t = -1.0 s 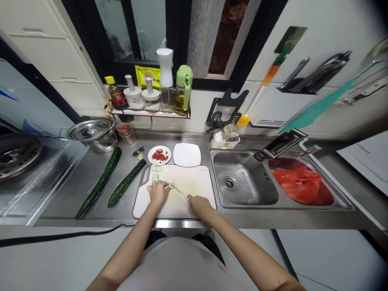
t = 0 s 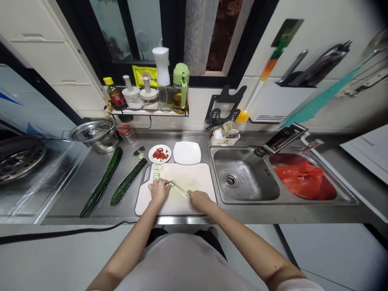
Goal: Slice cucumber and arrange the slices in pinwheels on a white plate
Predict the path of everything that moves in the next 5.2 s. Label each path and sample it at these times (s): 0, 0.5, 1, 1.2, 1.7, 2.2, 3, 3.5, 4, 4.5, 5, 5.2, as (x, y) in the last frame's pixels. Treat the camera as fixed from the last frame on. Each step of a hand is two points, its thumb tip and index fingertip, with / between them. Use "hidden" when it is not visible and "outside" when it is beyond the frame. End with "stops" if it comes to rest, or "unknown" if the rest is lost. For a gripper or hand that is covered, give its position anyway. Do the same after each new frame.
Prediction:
kitchen knife with black handle: (182, 190) (183, 187) (192, 189) (196, 186) stops
round cucumber slice: (172, 184) (173, 183) (173, 183) (173, 183) (172, 184) (162, 189) (156, 186) hidden hidden hidden hidden hidden
round cucumber slice: (159, 167) (159, 167) (159, 167) (159, 167) (159, 167) (159, 167) (159, 167) (159, 167) (161, 167) (167, 174) (174, 186) (173, 186)
left hand: (170, 184)/(170, 184) (170, 184)/(170, 184) (170, 184)/(169, 180) (172, 183)/(169, 181) (170, 182)/(171, 182) (160, 189)/(161, 188) (152, 187)/(154, 187) (156, 173)/(156, 170) (159, 168)/(158, 167) (165, 171)/(167, 170) (175, 184)/(178, 186) (170, 180)/(174, 179)
right hand: (195, 198)/(190, 196) (194, 192)/(191, 192) (200, 195)/(200, 195) stops

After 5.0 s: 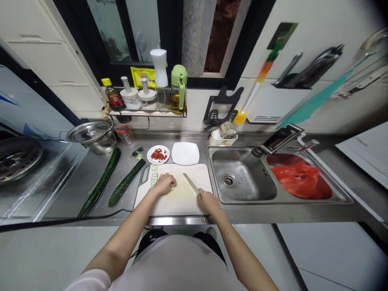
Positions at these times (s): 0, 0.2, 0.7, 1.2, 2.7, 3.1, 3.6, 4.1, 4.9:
kitchen knife with black handle: (193, 186) (194, 186) (186, 194) (184, 197) (182, 193) (182, 194) (181, 194) (182, 192) (185, 192)
left hand: (173, 185)/(177, 187) (169, 180)/(173, 179) (172, 189)/(170, 184) stops
right hand: (200, 194)/(199, 194) (200, 194)/(199, 194) (195, 202)/(195, 203) (196, 206)/(194, 205) (196, 204)/(190, 201) (195, 203)/(190, 201) (194, 203)/(189, 200) (195, 199)/(190, 197) (197, 196)/(195, 194)

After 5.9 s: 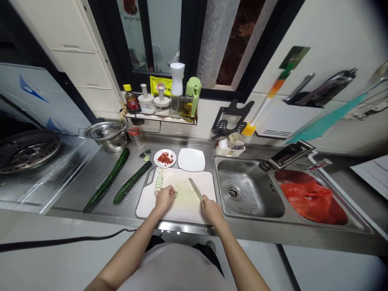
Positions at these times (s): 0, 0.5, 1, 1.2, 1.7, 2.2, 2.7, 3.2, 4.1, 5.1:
kitchen knife with black handle: (197, 191) (197, 192) (197, 191) (197, 191) (197, 190) (197, 191) (197, 191) (196, 194) (186, 202) (183, 199)
round cucumber slice: (175, 194) (162, 194) (158, 193) (158, 193) (158, 193) (158, 193) hidden hidden hidden hidden
round cucumber slice: (160, 171) (160, 171) (160, 171) (160, 171) (160, 171) (161, 170) (171, 180) (175, 189) stops
left hand: (174, 193)/(174, 193) (161, 194)/(161, 193) (155, 192)/(156, 192) (155, 192)/(156, 194) (158, 175)/(156, 171) (159, 171)/(159, 170) (170, 180)/(169, 180) (171, 187)/(173, 186) (173, 189)/(175, 187) (173, 190)/(173, 186)
right hand: (203, 201)/(203, 201) (203, 201)/(203, 201) (203, 200)/(202, 200) (203, 200)/(203, 200) (203, 201)/(202, 201) (203, 201)/(202, 200) (203, 202)/(202, 201) (202, 203)/(201, 204) (198, 214)/(194, 210) (194, 211)/(190, 208)

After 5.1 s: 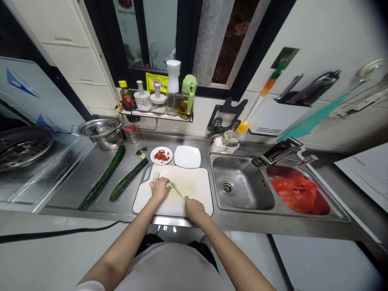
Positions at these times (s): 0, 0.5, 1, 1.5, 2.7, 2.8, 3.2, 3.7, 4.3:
kitchen knife with black handle: (180, 194) (181, 192) (183, 190) (197, 188) (199, 185) (198, 185) (199, 184) (203, 185) (210, 183)
round cucumber slice: (172, 185) (172, 185) (173, 184) (174, 184) (157, 188) stops
left hand: (170, 185)/(170, 182) (170, 185)/(170, 182) (170, 185)/(171, 182) (170, 185)/(172, 184) (151, 192)/(153, 190) (151, 191)/(153, 191) (156, 191)/(155, 187) (171, 178)/(170, 173) (178, 164)/(174, 161)
right hand: (190, 205)/(186, 202) (192, 201)/(188, 199) (195, 196)/(190, 195) (203, 199)/(202, 199) (204, 197)/(203, 197) (204, 197)/(203, 197) (204, 197)/(203, 197) (205, 197)/(204, 196) (208, 192)/(211, 187)

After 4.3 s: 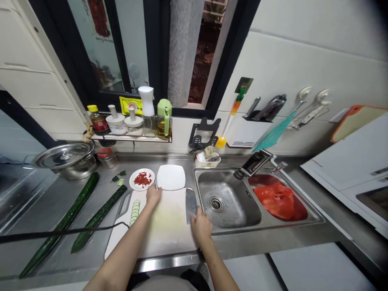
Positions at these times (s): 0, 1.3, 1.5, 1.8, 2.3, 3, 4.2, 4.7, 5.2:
white square plate: (171, 177) (171, 177) (170, 188) (164, 207) (161, 212) (160, 212) stops
left hand: (159, 187)/(156, 183) (157, 188)/(158, 184) (154, 201)/(153, 196) (147, 222)/(146, 217) (143, 228)/(143, 222) (142, 227)/(140, 223) (131, 228)/(127, 230) (128, 229)/(127, 231) (137, 220)/(135, 220)
right hand: (194, 215)/(197, 208) (185, 181)/(187, 183) (186, 193)/(187, 195) (181, 213)/(183, 214) (180, 218)/(181, 219) (179, 218)/(180, 217) (179, 220)/(179, 222) (178, 221)/(179, 224) (178, 217)/(180, 217)

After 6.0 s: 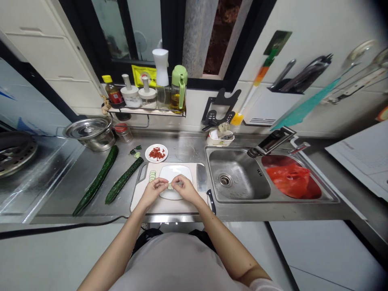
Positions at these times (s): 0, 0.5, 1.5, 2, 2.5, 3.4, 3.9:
round cucumber slice: (170, 186) (172, 184) (173, 181) (175, 176) (176, 171) stops
left hand: (168, 183)/(168, 182) (171, 179)/(171, 176) (173, 178)/(170, 172) (175, 174)/(171, 173) (174, 172)/(172, 171) (172, 170)/(173, 168) (173, 169)/(174, 166)
right hand: (173, 183)/(172, 184) (174, 182)/(174, 184) (176, 181)/(175, 183) (179, 178)/(176, 180) (179, 173)/(178, 175) stops

